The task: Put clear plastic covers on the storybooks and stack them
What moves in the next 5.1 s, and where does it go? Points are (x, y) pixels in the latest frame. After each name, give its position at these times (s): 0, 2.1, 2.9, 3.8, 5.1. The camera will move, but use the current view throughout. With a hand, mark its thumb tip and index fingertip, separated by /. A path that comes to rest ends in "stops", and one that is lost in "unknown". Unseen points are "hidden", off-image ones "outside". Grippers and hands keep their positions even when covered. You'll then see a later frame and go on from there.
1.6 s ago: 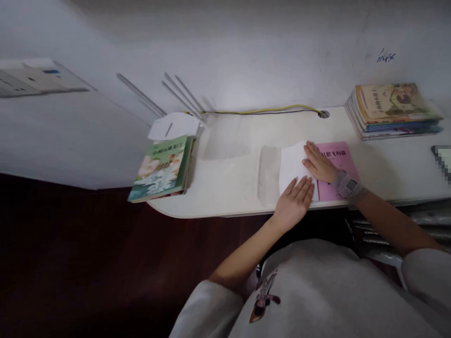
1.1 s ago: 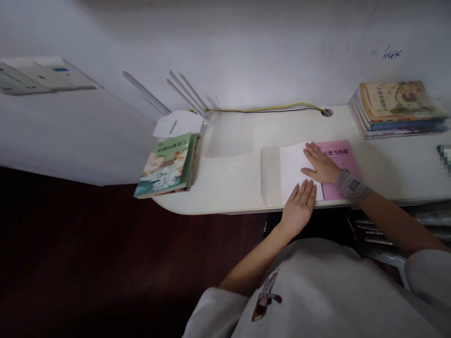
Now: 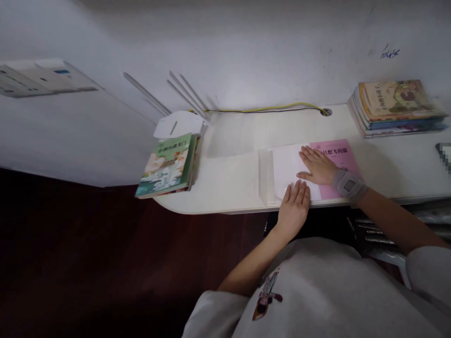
pink storybook: (328, 171) (332, 163) (326, 163) (326, 165) (326, 171)
clear plastic book cover: (302, 174) (333, 158) (325, 158) (326, 159) (326, 167)
left hand: (306, 201)/(309, 189) (312, 151)/(301, 141) (296, 148)/(294, 151) (297, 156)/(286, 146) (308, 176)/(304, 172)
right hand: (296, 175)/(297, 153) (358, 160)/(366, 146) (348, 142)/(347, 144) (356, 142)/(355, 148) (363, 151)/(377, 151)

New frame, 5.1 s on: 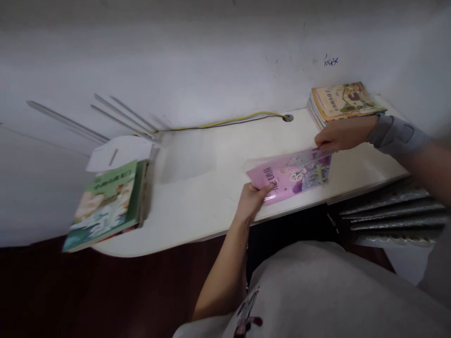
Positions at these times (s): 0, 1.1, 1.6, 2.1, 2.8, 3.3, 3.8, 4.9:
pink storybook: (290, 177) (288, 177) (288, 176) (275, 174) (276, 176) (276, 179) (274, 179) (275, 175)
clear plastic book cover: (290, 174) (288, 174) (287, 173) (275, 170) (275, 171) (276, 176) stops
left hand: (274, 186)/(271, 181) (266, 168)/(253, 157) (253, 157)/(254, 159) (264, 169)/(253, 155) (276, 179)/(267, 164) unknown
right hand: (319, 153)/(330, 151) (321, 161)/(321, 159) (308, 150)/(306, 150) (294, 146)/(290, 145) (289, 147)/(287, 143) (294, 150)/(298, 154) (276, 172)/(275, 157) (283, 168)/(282, 156)

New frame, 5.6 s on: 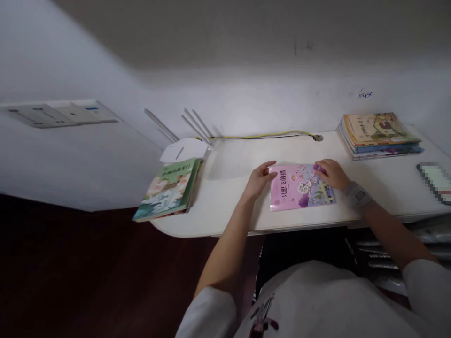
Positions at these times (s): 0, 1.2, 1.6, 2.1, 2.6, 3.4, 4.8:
pink storybook: (302, 186) (304, 193) (302, 191) (303, 190) (304, 188) (336, 138) (371, 124)
clear plastic book cover: (302, 186) (304, 193) (302, 191) (303, 190) (304, 188) (336, 138) (371, 124)
left hand: (278, 174)/(275, 163) (309, 185)/(305, 172) (291, 179)/(286, 173) (285, 167)/(279, 174) (279, 187)/(276, 195) (312, 157)/(306, 131) (292, 160)/(292, 154)
right hand: (315, 171)/(314, 166) (306, 177)/(303, 168) (309, 186)/(309, 172) (308, 186)/(308, 172) (309, 185)/(308, 172) (335, 160)/(330, 160) (332, 163)/(329, 166)

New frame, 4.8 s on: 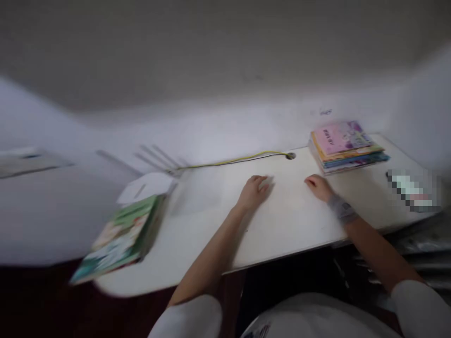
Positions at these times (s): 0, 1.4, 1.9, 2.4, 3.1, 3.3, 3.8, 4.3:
green storybook: (118, 238) (118, 238) (118, 238) (118, 238) (117, 245) (109, 257) (248, 202) (255, 213)
clear plastic book cover: hidden (259, 198) (279, 214) (276, 210) (272, 214) stops
left hand: (266, 183)/(266, 177) (257, 200)/(257, 191) (235, 238)/(238, 220) (238, 240)/(237, 223) (148, 237)/(136, 230) (128, 251)/(134, 245) (224, 209)/(228, 196) (234, 217)/(239, 212)
right hand: (307, 181)/(305, 185) (273, 222)/(280, 191) (312, 217)/(301, 207) (307, 230)/(306, 211) (310, 231)/(308, 212) (309, 230)/(309, 212) (306, 227)/(305, 212) (305, 228)/(304, 212)

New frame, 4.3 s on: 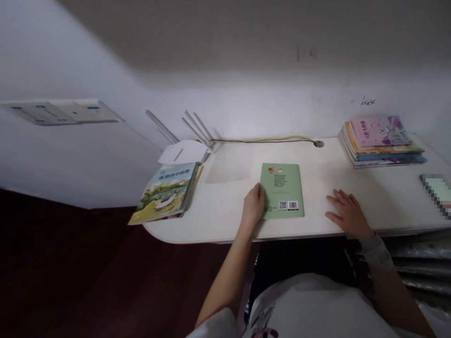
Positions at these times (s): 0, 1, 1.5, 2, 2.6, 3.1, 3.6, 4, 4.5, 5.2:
green storybook: (282, 191) (280, 188) (289, 189) (283, 189) (283, 190) (283, 190) (287, 194) stops
left hand: (263, 191)/(266, 188) (263, 192)/(264, 181) (315, 200)/(325, 185) (319, 200)/(325, 193) (320, 202)/(324, 192) (320, 202)/(325, 193) (324, 205)/(327, 196) (325, 210)/(329, 203) (333, 219)/(336, 205) (254, 182)/(253, 175)
right hand: (328, 213)/(327, 199) (329, 213)/(328, 199) (326, 204)/(328, 193) (330, 204)/(328, 193) (331, 201)/(328, 190) (334, 200)/(330, 190) (335, 199)/(329, 189) (334, 198)/(330, 190) (335, 199)/(330, 189) (315, 204)/(310, 192)

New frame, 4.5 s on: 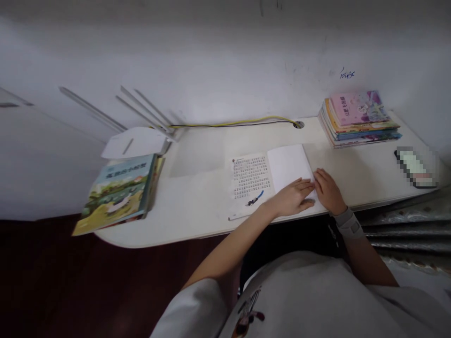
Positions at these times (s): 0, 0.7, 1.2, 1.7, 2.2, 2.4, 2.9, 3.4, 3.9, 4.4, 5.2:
green storybook: (267, 181) (269, 179) (270, 179) (272, 174) (273, 175) (274, 176) (277, 174) stops
left hand: (313, 202)/(316, 188) (224, 172)/(224, 164) (248, 195)/(251, 180) unknown
right hand: (315, 182)/(310, 172) (296, 189)/(291, 177) (296, 190)/(292, 177) (289, 192)/(287, 176) (275, 205)/(272, 184) (278, 205)/(274, 185) (280, 204)/(276, 184) (282, 203)/(279, 183) (287, 202)/(283, 183) (286, 203)/(284, 184) (284, 200)/(279, 195)

